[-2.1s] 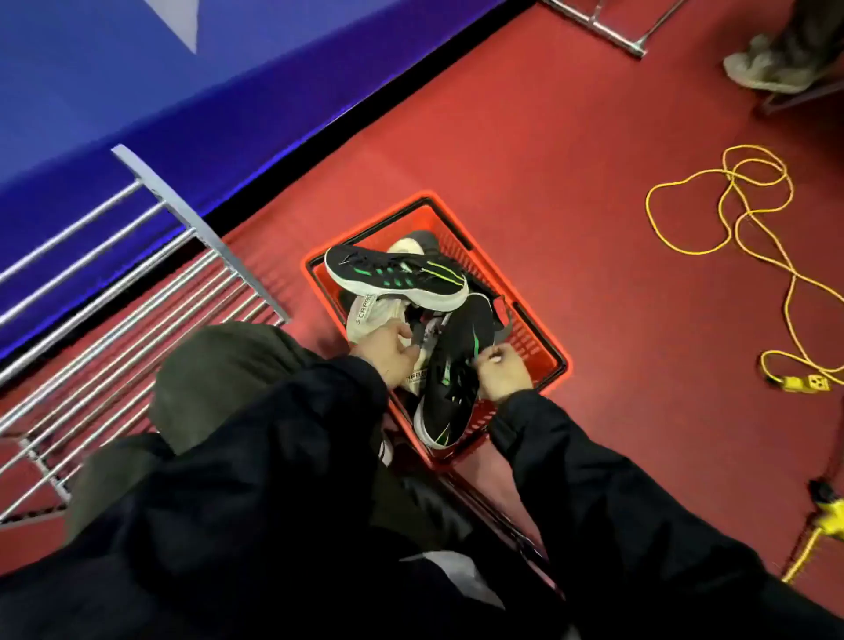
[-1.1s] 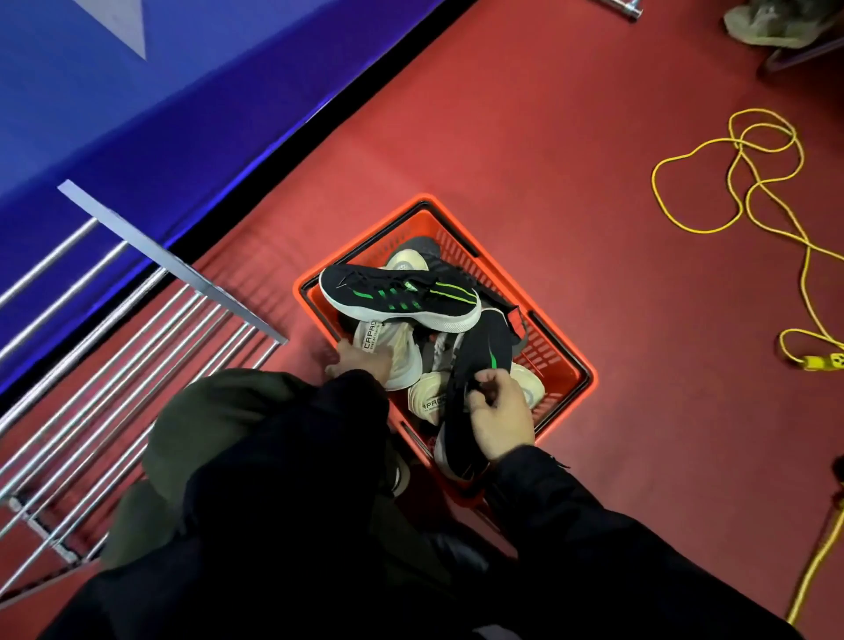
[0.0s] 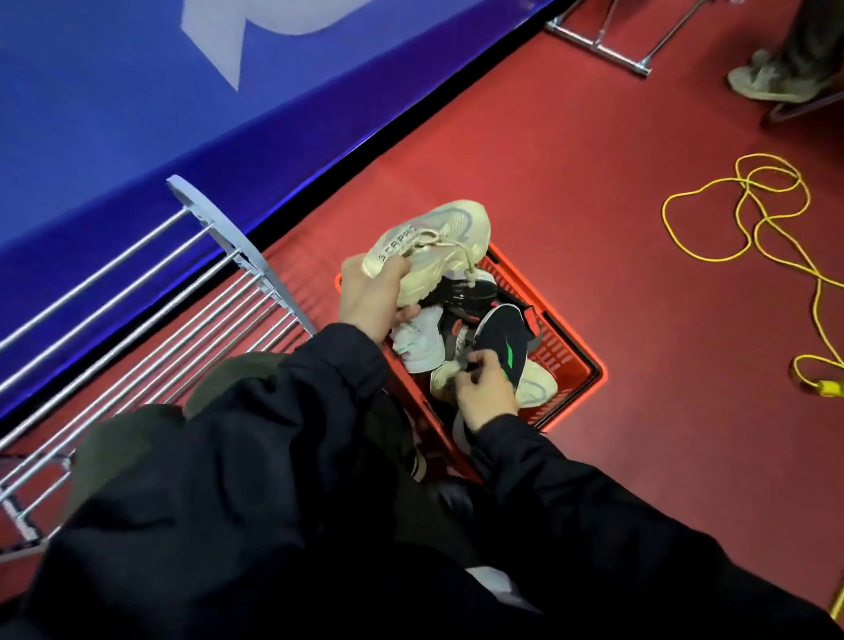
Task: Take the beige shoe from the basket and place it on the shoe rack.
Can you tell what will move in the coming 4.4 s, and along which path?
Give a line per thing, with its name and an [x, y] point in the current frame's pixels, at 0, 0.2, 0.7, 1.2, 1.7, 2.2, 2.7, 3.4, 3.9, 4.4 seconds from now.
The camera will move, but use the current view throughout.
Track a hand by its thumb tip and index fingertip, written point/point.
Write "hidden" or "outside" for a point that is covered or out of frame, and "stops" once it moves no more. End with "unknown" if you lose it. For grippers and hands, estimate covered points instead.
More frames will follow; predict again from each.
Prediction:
beige sneaker with pink and grey patches: [429, 251] [405, 285] [406, 292] [402, 287] [305, 225] outside outside outside outside outside
beige sneaker with pink and grey patches: [521, 383] [521, 383] [455, 365] [456, 345] [406, 287] [113, 280] outside outside outside outside
left hand: [407, 263]/[386, 263] [375, 316]/[365, 312] [371, 322]/[363, 314] [368, 319]/[357, 311] [273, 273]/[274, 271] [18, 358]/outside outside outside outside outside
right hand: [459, 380]/[462, 374] [422, 391]/[424, 394] [452, 367]/[428, 368] [467, 342]/[439, 351] [388, 311]/[403, 324] [188, 312]/[214, 315] outside outside outside outside

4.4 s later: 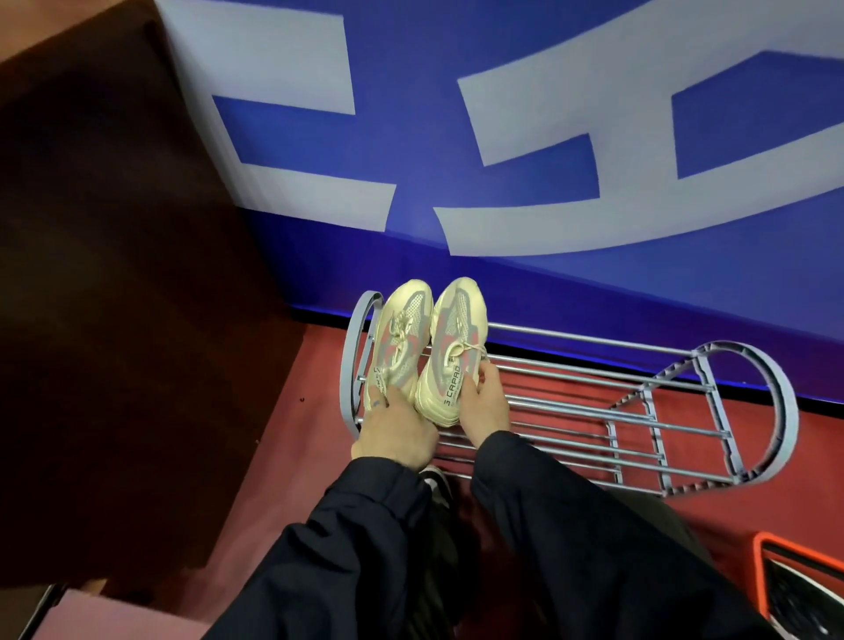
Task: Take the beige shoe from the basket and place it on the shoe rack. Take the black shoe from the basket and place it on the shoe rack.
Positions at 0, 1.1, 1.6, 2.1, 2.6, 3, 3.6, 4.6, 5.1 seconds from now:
black sneaker with green stripes: outside outside outside outside outside [841, 622] outside outside [546, 383]
black sneaker with green stripes: [804, 596] [804, 596] [804, 596] [804, 596] [804, 596] [804, 596] outside outside [658, 412]
left hand: [412, 420]/[394, 397] [689, 410]/[676, 451] outside outside outside outside/[836, 631] outside outside [545, 410]/[535, 382]
right hand: [463, 368]/[462, 361] [701, 448]/[681, 460] outside outside outside outside outside outside [720, 500]/[713, 477]

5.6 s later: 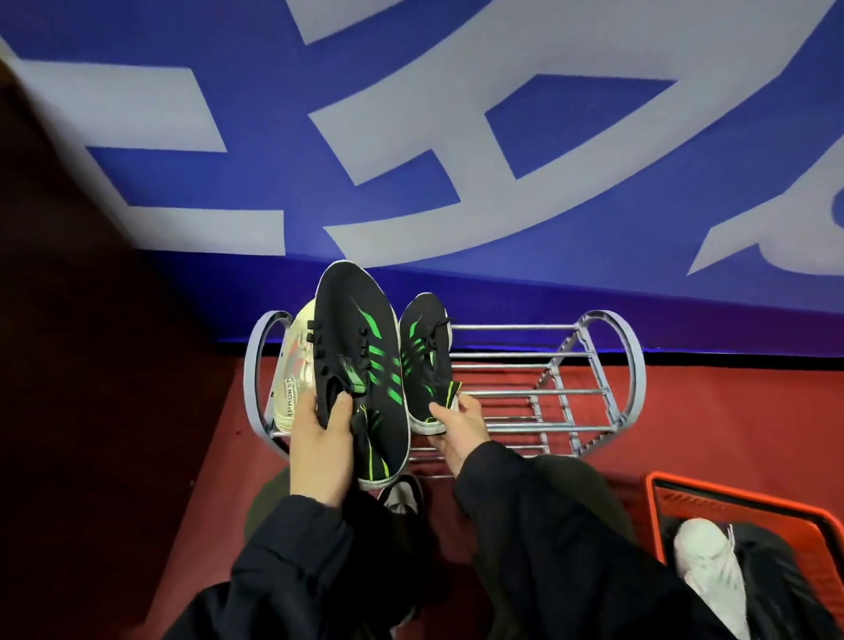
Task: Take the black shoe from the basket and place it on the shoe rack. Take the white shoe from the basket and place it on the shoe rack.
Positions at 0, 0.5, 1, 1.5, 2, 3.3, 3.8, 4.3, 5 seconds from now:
black sneaker with green stripes: [360, 372] [409, 379] [498, 364] [476, 358] [532, 405] stops
black sneaker with green stripes: [427, 362] [426, 356] [425, 350] [424, 344] [442, 389] stops
white sneaker with green heel marks: [712, 570] [712, 570] [712, 570] [712, 570] [712, 570] [712, 570] [727, 592] [722, 603] [725, 593]
left hand: [344, 392]/[342, 372] [388, 392]/[391, 384] [456, 421]/[437, 389] [453, 418]/[436, 387] [549, 407]/[551, 407] [751, 632]/[749, 629] outside/[695, 599] outside/[687, 635] [724, 608]/[688, 590]
right hand: [426, 411]/[439, 395] [463, 369]/[449, 379] [510, 390]/[520, 378] [482, 386]/[488, 370] [559, 395]/[548, 401] outside outside outside outside

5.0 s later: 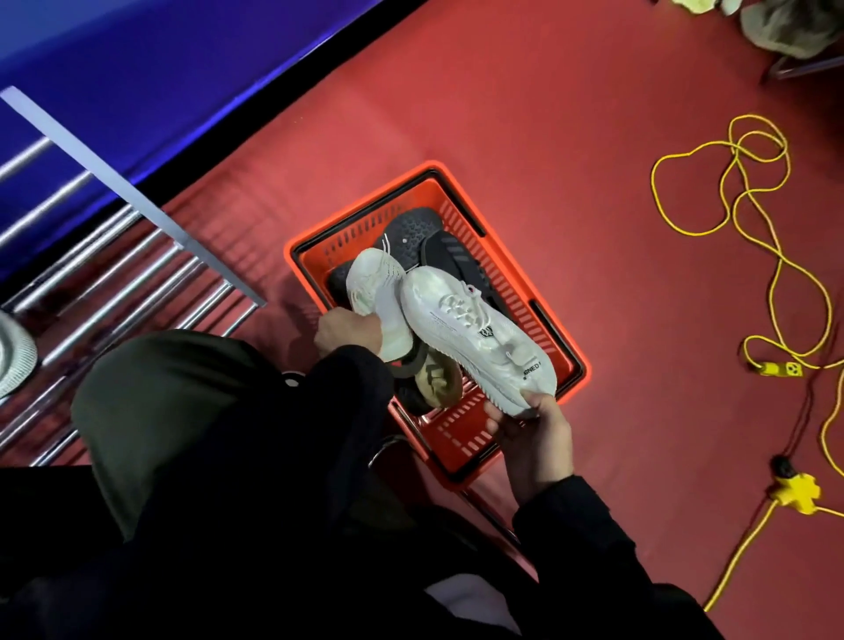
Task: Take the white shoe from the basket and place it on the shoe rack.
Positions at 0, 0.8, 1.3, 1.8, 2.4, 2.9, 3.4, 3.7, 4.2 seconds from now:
white sneaker with green heel marks: [378, 301] [253, 215] [302, 286] [292, 288] [344, 292] [331, 302] [342, 296] [367, 287] [371, 280]
white sneaker with black lettering: [477, 339] [405, 244] [439, 299] [540, 376] [477, 325] [431, 317] [404, 291] stops
left hand: [373, 318]/[354, 324] [254, 270]/[267, 235] [279, 315]/[301, 299] [305, 323]/[304, 303] [337, 320]/[334, 294] [328, 320]/[310, 278] [342, 306]/[319, 267] [363, 294]/[346, 256] [361, 289]/[346, 249]
right hand: [519, 397]/[508, 388] [450, 336]/[419, 303] [455, 312]/[431, 303] [568, 392]/[555, 381] [490, 380]/[486, 365] [449, 348]/[457, 324] [467, 363]/[464, 364] [454, 340]/[453, 350] [468, 326]/[476, 341]

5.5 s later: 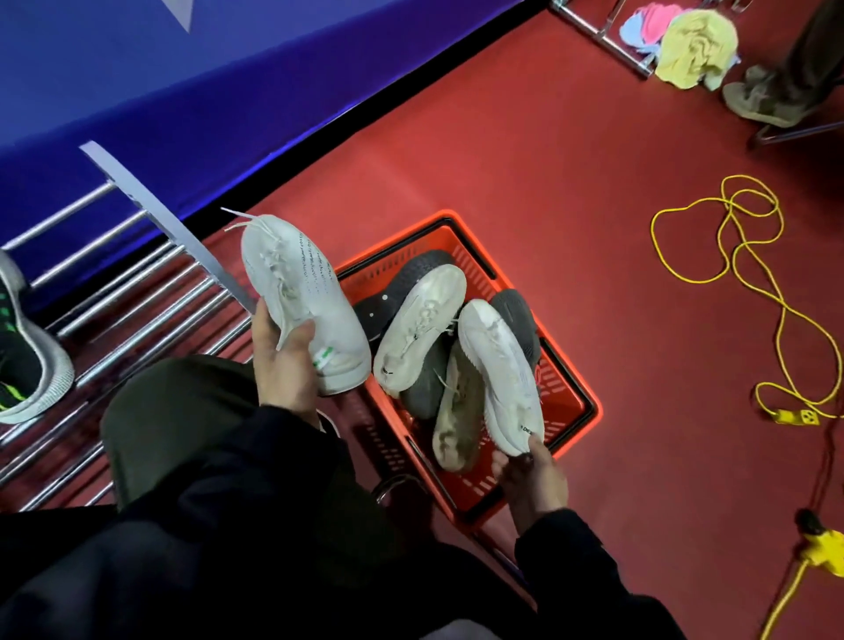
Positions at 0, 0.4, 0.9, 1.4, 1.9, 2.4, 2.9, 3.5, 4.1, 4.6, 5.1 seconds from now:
white sneaker with green heel marks: [305, 302] [308, 299] [313, 304] [321, 310] [308, 316] [317, 297] [205, 274] outside outside outside [112, 231]
white sneaker with green heel marks: [402, 290] [402, 290] [402, 290] [402, 290] [402, 277] [413, 314] [380, 275] [24, 257] [25, 266] outside [2, 252]
white sneaker with black lettering: [501, 376] [491, 286] [509, 346] [465, 381] [465, 417] stops
left hand: [313, 326]/[286, 289] [316, 326]/[287, 290] [320, 328]/[297, 292] [326, 324]/[303, 291] [309, 316]/[280, 288] [323, 298]/[290, 275] [188, 340]/[164, 276] outside outside outside [81, 339]/[77, 304]
right hand: [525, 436]/[508, 432] [533, 355]/[515, 354] [529, 409]/[515, 408] [447, 373]/[459, 354] [358, 322]/[367, 302] [437, 343]/[449, 309] [429, 349]/[427, 300] [113, 313]/[114, 258] [95, 306]/[82, 279] outside [126, 240]/[97, 203]

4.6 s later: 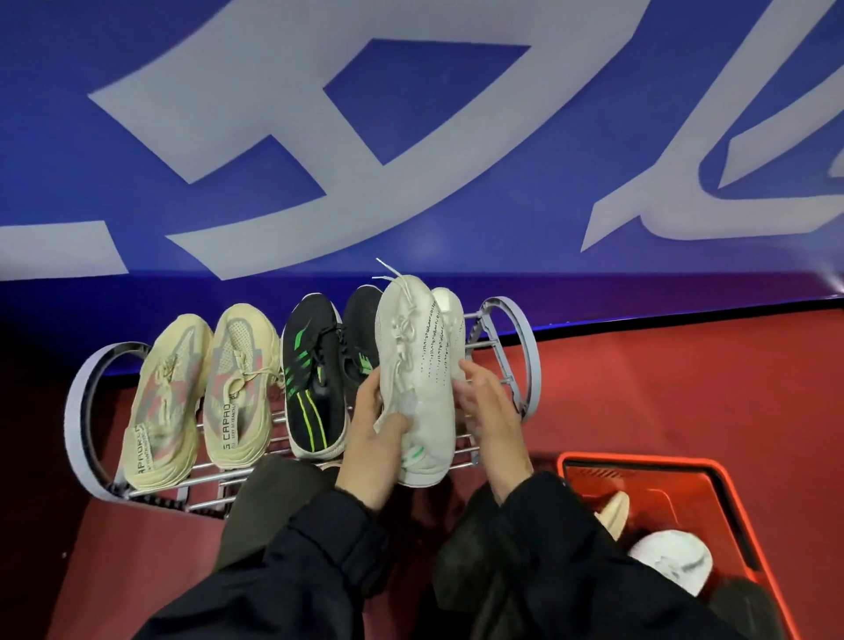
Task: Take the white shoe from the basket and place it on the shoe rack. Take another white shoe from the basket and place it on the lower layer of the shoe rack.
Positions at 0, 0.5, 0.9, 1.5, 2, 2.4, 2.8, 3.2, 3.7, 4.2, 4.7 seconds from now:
white sneaker with green heel marks: [415, 379] [479, 352] [480, 360] [480, 339] [481, 351] stops
white sneaker with green heel marks: [450, 330] [433, 342] [437, 350] [437, 348] [434, 355] stops
white sneaker with black lettering: [671, 561] [671, 561] [671, 561] [671, 561] [671, 561] [671, 561] [671, 561] [671, 561] [671, 561] [654, 579] [656, 410]
white sneaker with black lettering: outside outside outside outside outside outside outside outside [714, 599] [627, 512] [748, 512]
left hand: [410, 419]/[398, 369] [444, 423]/[445, 393] [444, 424]/[445, 397] [442, 434]/[443, 389] [515, 413]/[515, 400] [685, 538]/[686, 526] [652, 610]/[652, 604] [661, 622]/[665, 622] [696, 613]/[680, 579] [591, 532]/[594, 513] [719, 564]/[688, 540]
right hand: [468, 380]/[456, 364] [512, 377]/[506, 344] [492, 376]/[481, 384] [472, 392]/[485, 353] [542, 408]/[524, 401] [785, 541]/[771, 546] outside outside outside/[693, 628] [627, 594]/[626, 610] [695, 582]/[688, 538]

